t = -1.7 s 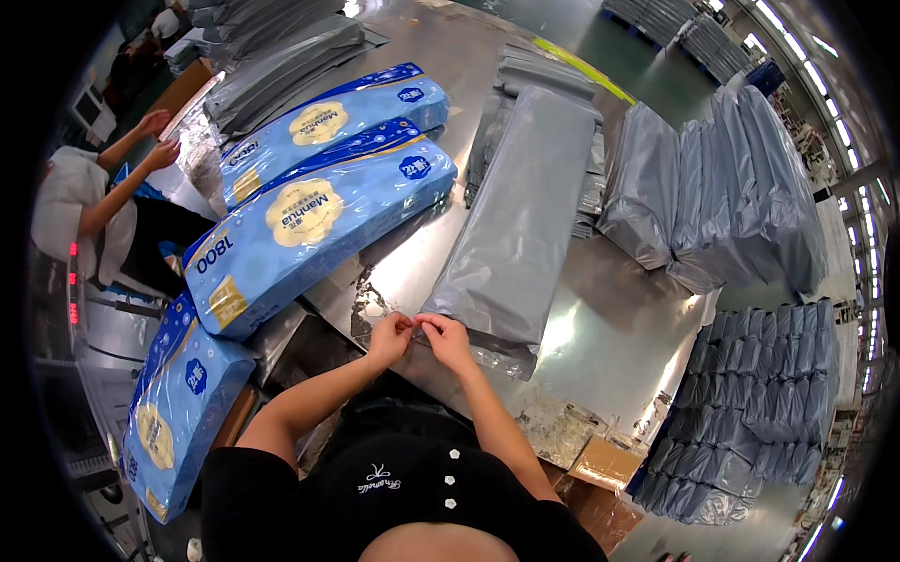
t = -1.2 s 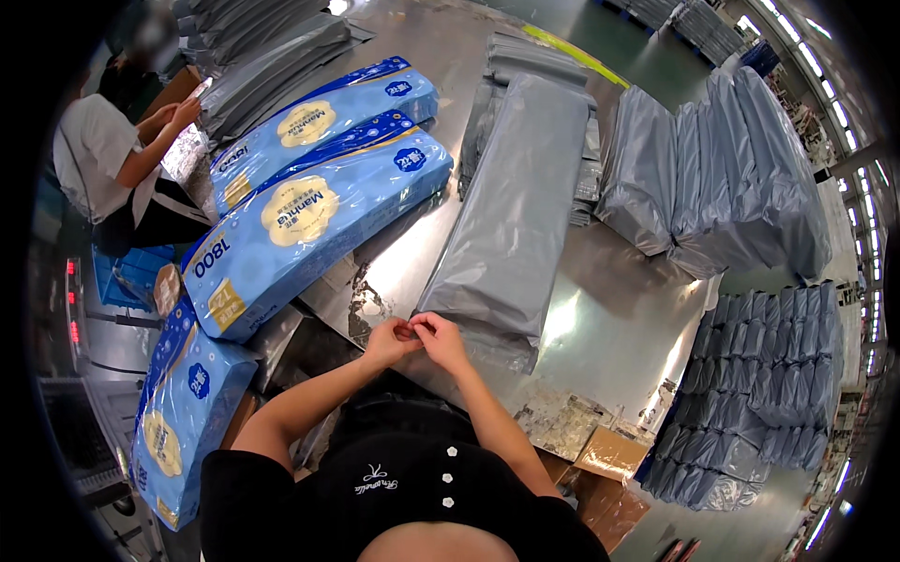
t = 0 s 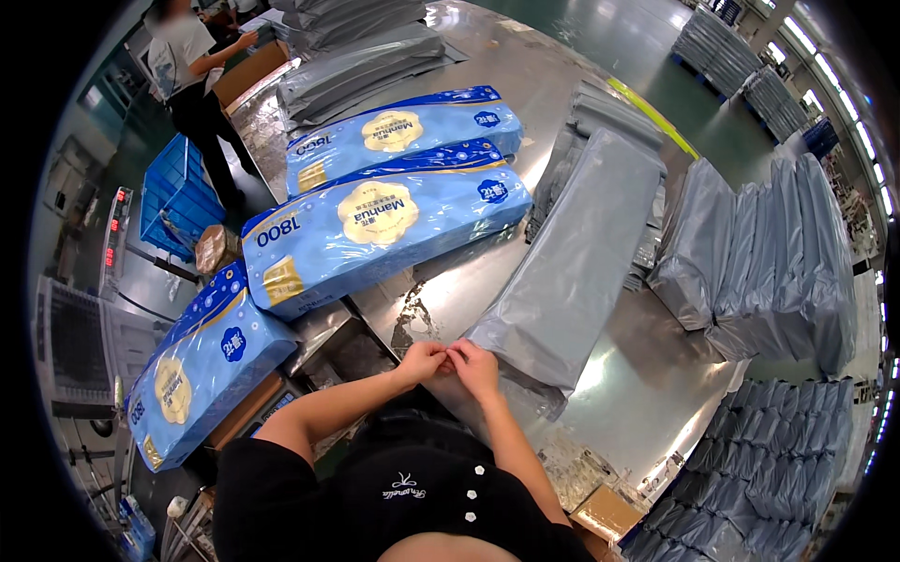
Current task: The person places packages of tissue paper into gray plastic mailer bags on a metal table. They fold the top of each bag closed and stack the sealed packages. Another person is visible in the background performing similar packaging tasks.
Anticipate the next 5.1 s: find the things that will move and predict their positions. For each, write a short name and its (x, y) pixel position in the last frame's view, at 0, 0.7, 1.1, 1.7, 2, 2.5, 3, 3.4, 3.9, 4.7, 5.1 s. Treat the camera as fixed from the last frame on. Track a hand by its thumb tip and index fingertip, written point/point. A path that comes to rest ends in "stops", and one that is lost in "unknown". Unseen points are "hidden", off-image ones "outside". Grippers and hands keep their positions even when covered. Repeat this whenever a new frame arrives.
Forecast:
gray plastic mailer bag: (574, 264) (571, 267) (576, 252) (581, 241) (621, 244) (707, 240) stops
blue tissue paper package: (382, 225) (382, 225) (382, 225) (382, 225) (382, 225) (390, 222) (425, 184) (470, 61) stops
blue tissue paper package: (197, 372) (197, 372) (197, 372) (197, 372) (197, 372) (197, 372) (197, 372) (197, 372) (319, 137) (384, 78) (384, 78)
blue tissue paper package: hidden hidden hidden hidden hidden (134, 461) (134, 461) (134, 461) (134, 461) (176, 394) (224, 348)
left hand: (446, 354)/(454, 357) (501, 353)/(507, 351) (459, 324)/(467, 324) (509, 278)/(513, 275) (585, 274)/(585, 256) (372, 167)/(362, 170) (423, 85)/(393, 99) (251, 196)/(241, 205) (255, 35)/(253, 33) (185, 312)/(184, 298) (199, 291)/(196, 305)
right hand: (454, 350)/(456, 350) (604, 476)/(604, 469) (576, 405)/(572, 392) (595, 331)/(592, 323) (664, 347)/(674, 330) (663, 336)/(668, 336) (424, 252)/(458, 213) (434, 212)/(434, 200) (512, 359)/(510, 354) (481, 367)/(484, 362) (447, 401)/(446, 392)

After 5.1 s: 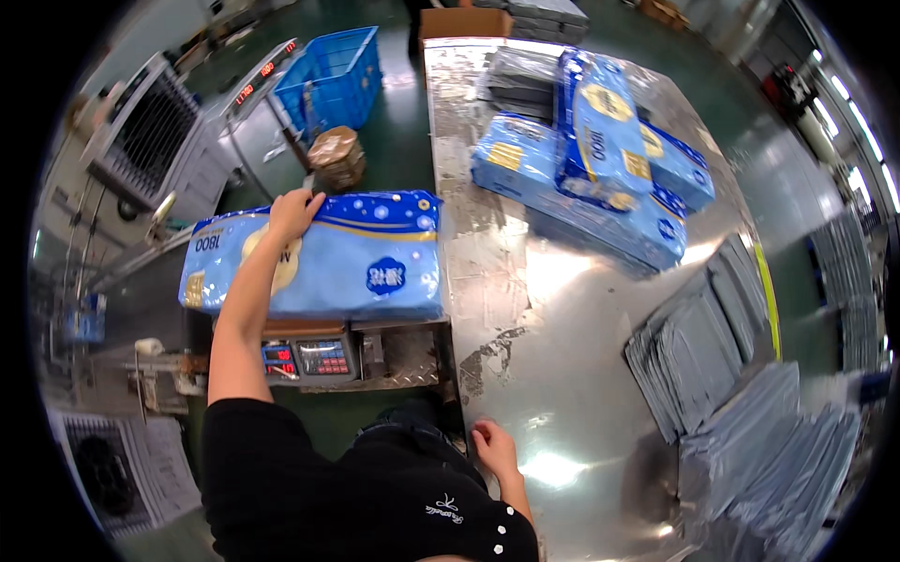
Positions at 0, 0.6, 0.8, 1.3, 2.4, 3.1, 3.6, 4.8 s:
blue tissue paper package: (312, 260) (691, 395) (771, 467) (577, 535) (534, 489) (617, 405) (604, 392) hidden
gray plastic mailer bag: (689, 344) (695, 348) (697, 349) (701, 351) (667, 359) (704, 315) (693, 326) (620, 394)
left hand: (324, 196)/(311, 205) (615, 272)/(567, 310) (762, 336)/(725, 363) (638, 370)/(647, 363) (654, 347)/(654, 341) (667, 306)/(676, 303) (645, 306)/(647, 300) (471, 411)/(470, 407)
right hand: (476, 432)/(478, 424) (522, 380)/(561, 358) (606, 422)/(631, 414) outside (563, 559)/(574, 523) (636, 431)/(636, 427) (674, 389)/(675, 388) (504, 447)/(510, 443)

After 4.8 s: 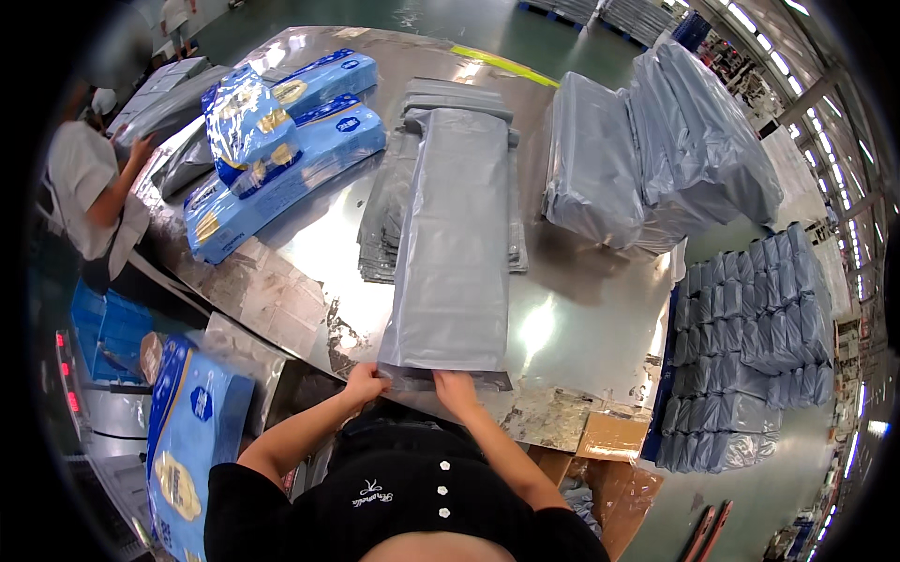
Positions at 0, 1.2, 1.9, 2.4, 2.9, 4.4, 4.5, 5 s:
gray plastic mailer bag: (453, 246) (455, 241) (455, 224) (452, 200) (603, 144) hidden (613, 126) (613, 126)
blue tissue paper package: (190, 447) (190, 447) (190, 447) (190, 447) (190, 447) (484, 108) (572, 241) (566, 329)
left hand: (389, 381)/(386, 379) (419, 362)/(433, 356) (377, 334)/(374, 332) (385, 255)/(387, 264) (559, 156)/(551, 166) (432, 212)/(440, 227) (462, 201)/(457, 201) (424, 219)/(426, 216)
right hand: (434, 373)/(435, 365) (523, 410)/(516, 401) (522, 340)/(522, 338) (494, 273)/(496, 261) (673, 227)/(668, 212) (551, 250)/(622, 183) (592, 333)/(641, 267) (609, 348)/(603, 327)

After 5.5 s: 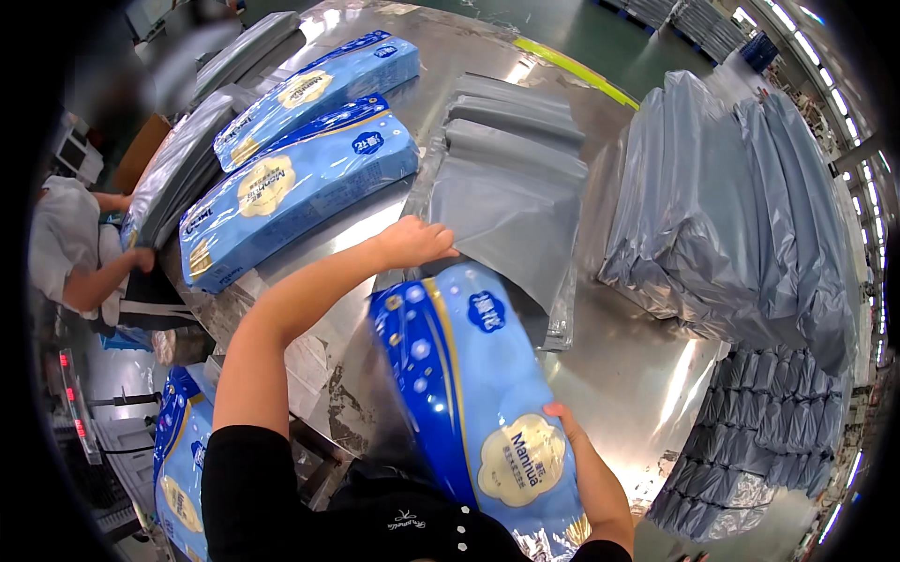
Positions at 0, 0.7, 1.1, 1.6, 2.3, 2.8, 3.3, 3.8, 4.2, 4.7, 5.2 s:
blue tissue paper package: (485, 414) (473, 324) (445, 414) hidden hidden hidden hidden hidden hidden hidden hidden
gray plastic mailer bag: (506, 211) (518, 168) (501, 230) (490, 290) (493, 290) (479, 306) (484, 303) (484, 325) (491, 287) (491, 293) (487, 295)
left hand: (446, 249)/(434, 243) (462, 206)/(460, 188) (413, 332)/(424, 313) (393, 391)/(396, 374) (394, 440)/(383, 442) (381, 438)/(386, 436) (387, 439)/(390, 438) (411, 450)/(430, 446) (455, 412)/(481, 406) (409, 435)/(418, 413) (384, 396)/(391, 391)
right hand: (547, 409)/(521, 398) (562, 245)/(562, 240) (544, 376)/(540, 371) (524, 424)/(534, 424) (446, 398)/(452, 385) (384, 440)/(385, 434) (397, 447)/(401, 442) (636, 523)/(644, 515) (449, 442)/(453, 432) (483, 419)/(486, 409) (504, 459)/(499, 441)

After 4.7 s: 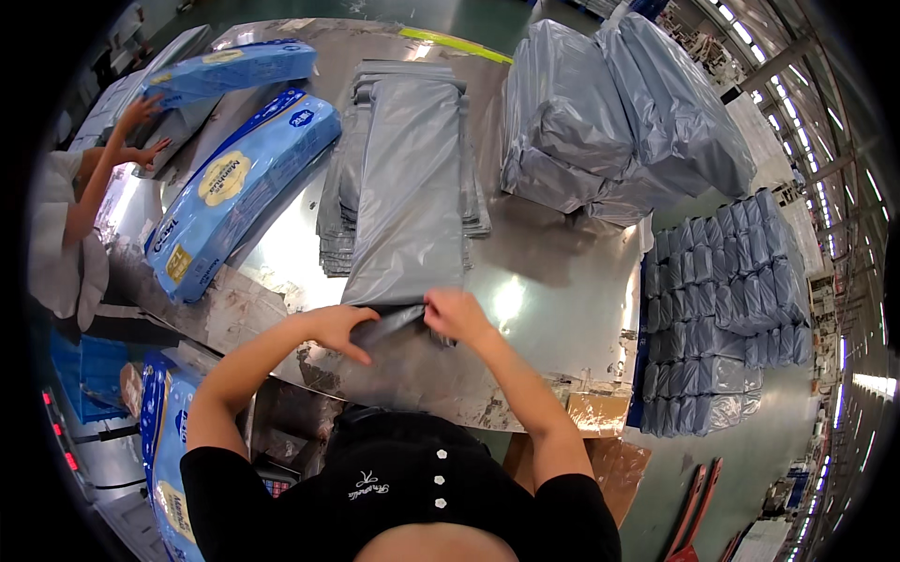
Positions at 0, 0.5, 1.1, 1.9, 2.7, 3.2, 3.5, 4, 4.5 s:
gray plastic mailer bag: (408, 204) (404, 211) (392, 205) (476, 137) (589, 99) stops
blue tissue paper package: (172, 457) (172, 457) (172, 457) (172, 457) (248, 320) (314, 175) (535, 273) (533, 322) (430, 262)
gray plastic mailer bag: hidden hidden hidden hidden (400, 160) (400, 160) (400, 160) (408, 144) (395, 120)
left hand: (369, 342)/(373, 324) (339, 318)/(344, 311) (335, 294)/(333, 304) (366, 168)/(413, 163) (217, 284)/(198, 298) (241, 199)/(241, 225) (409, 206)/(407, 202) (381, 181)/(381, 177) (345, 168)/(347, 161)
right hand: (429, 311)/(429, 300) (463, 353)/(451, 332) (468, 298)/(468, 296) (616, 229)/(594, 202) (341, 337)/(346, 334) (376, 252)/(433, 180) (554, 331)/(594, 260) (559, 352)/(586, 307) (479, 255)/(471, 252)

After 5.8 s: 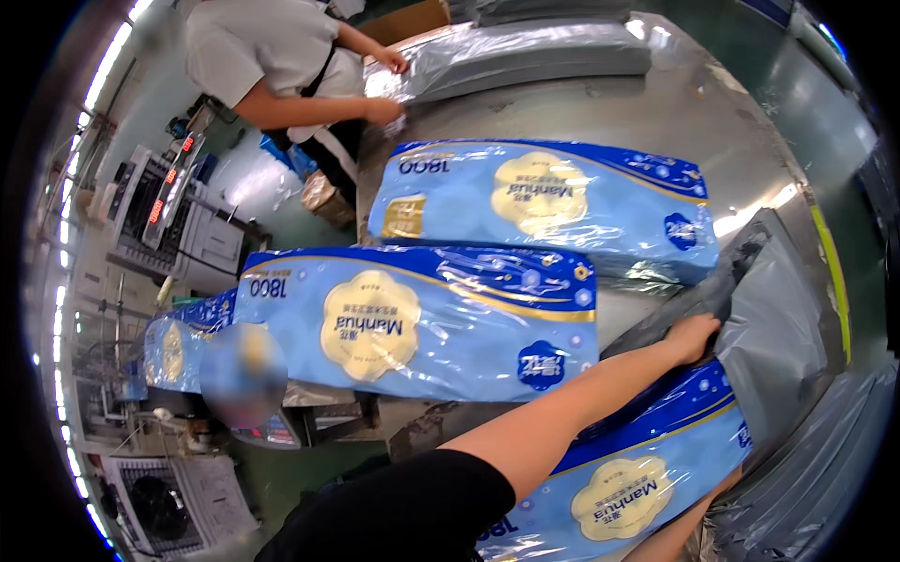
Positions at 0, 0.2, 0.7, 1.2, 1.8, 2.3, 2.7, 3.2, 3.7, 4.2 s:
blue tissue paper package: (626, 478) (619, 483) (492, 523) hidden hidden hidden hidden hidden hidden hidden
gray plastic mailer bag: (771, 330) (767, 346) (692, 435) (637, 483) (645, 506) (630, 498) (627, 502) stops
left hand: (705, 336)/(713, 331) (697, 354)/(701, 349) (515, 466)/(520, 463) (467, 500)/(465, 490) (448, 509)/(438, 503) (443, 485)/(448, 486) (439, 487)/(451, 485) (436, 498)/(454, 481) (432, 462)/(444, 452) (480, 499)/(505, 510)
right hand: (718, 452)/(728, 440) (704, 468)/(713, 454) (548, 561)/(552, 554) outside (515, 525)/(526, 524) (443, 513)/(443, 515) (444, 535)/(457, 530) (440, 509)/(444, 512) outside (460, 533)/(471, 529)

